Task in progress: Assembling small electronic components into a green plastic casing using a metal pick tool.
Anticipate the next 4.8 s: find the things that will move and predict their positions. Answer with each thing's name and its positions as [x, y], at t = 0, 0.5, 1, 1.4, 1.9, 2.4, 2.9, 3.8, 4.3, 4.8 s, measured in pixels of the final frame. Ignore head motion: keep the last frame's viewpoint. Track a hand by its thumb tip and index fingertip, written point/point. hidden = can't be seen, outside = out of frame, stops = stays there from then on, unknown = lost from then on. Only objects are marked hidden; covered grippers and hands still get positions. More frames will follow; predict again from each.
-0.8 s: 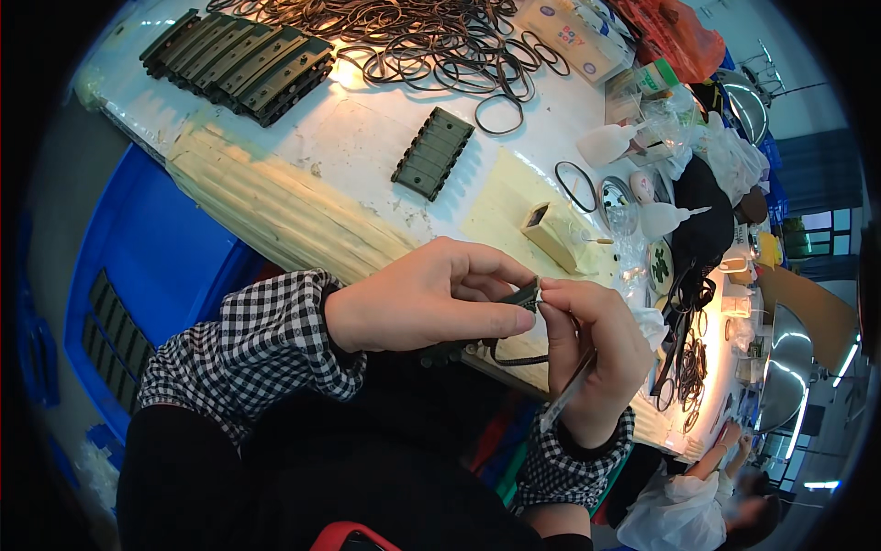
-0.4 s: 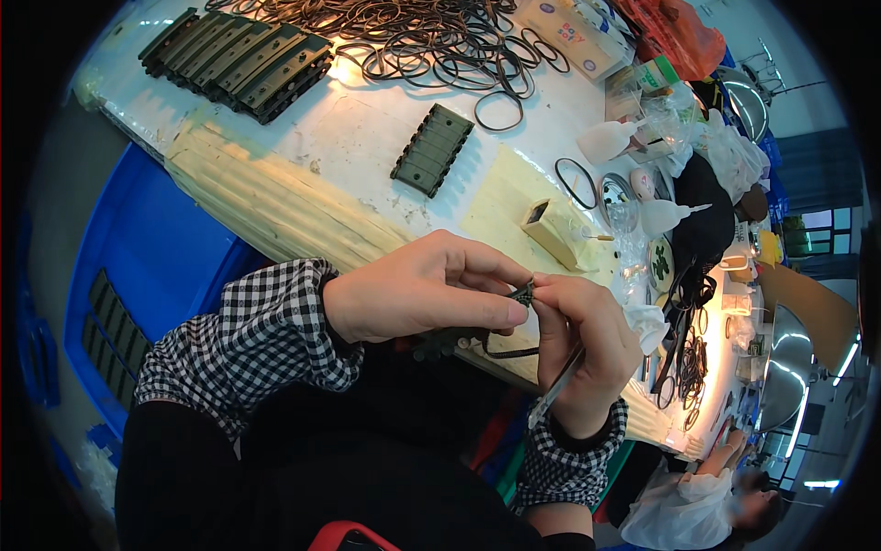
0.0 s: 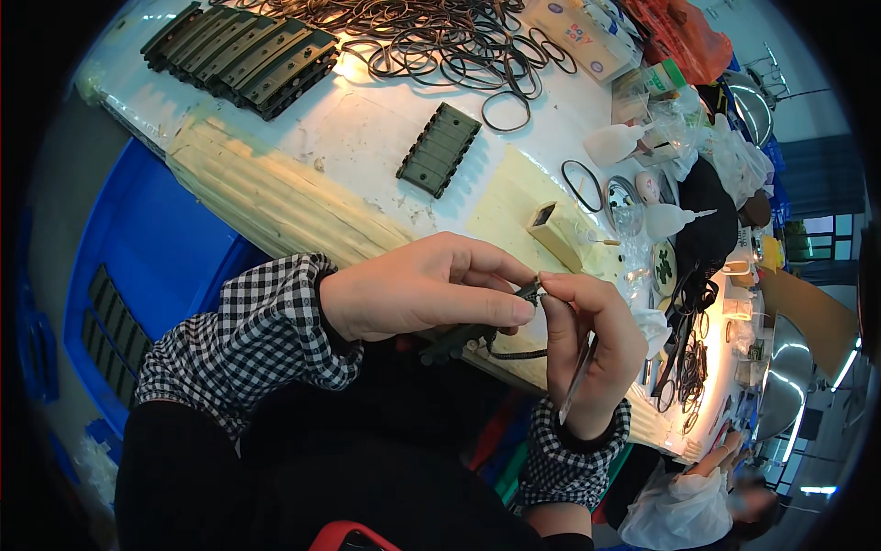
green plastic casing with small wheels: [471, 332] [472, 336] [479, 333] [488, 329] [499, 309] [507, 300] [491, 270] [484, 257] stops
black rubber track band: [513, 355] [513, 354] [517, 357] [516, 354] [512, 338] [520, 325] [528, 270] [522, 255] [511, 261] [514, 262]
metal pick tool: [577, 376] [549, 395] [569, 382] [551, 389] [568, 367] [564, 358] [555, 380] [507, 507] [510, 392] [536, 510]
left hand: [515, 314]/[538, 289] [517, 321]/[540, 294] [526, 308]/[544, 288] [525, 296]/[541, 284] [526, 276]/[541, 246] [527, 266]/[544, 229] [508, 229]/[513, 220] [494, 205]/[500, 203] stops
right hand: [546, 296]/[554, 286] [541, 310]/[551, 300] [543, 299]/[554, 292] [542, 296]/[552, 289] [542, 284]/[551, 264] [544, 283]/[548, 258] [512, 316]/[533, 278] [441, 455]/[422, 398] [492, 325]/[501, 301] [494, 513]/[383, 448]

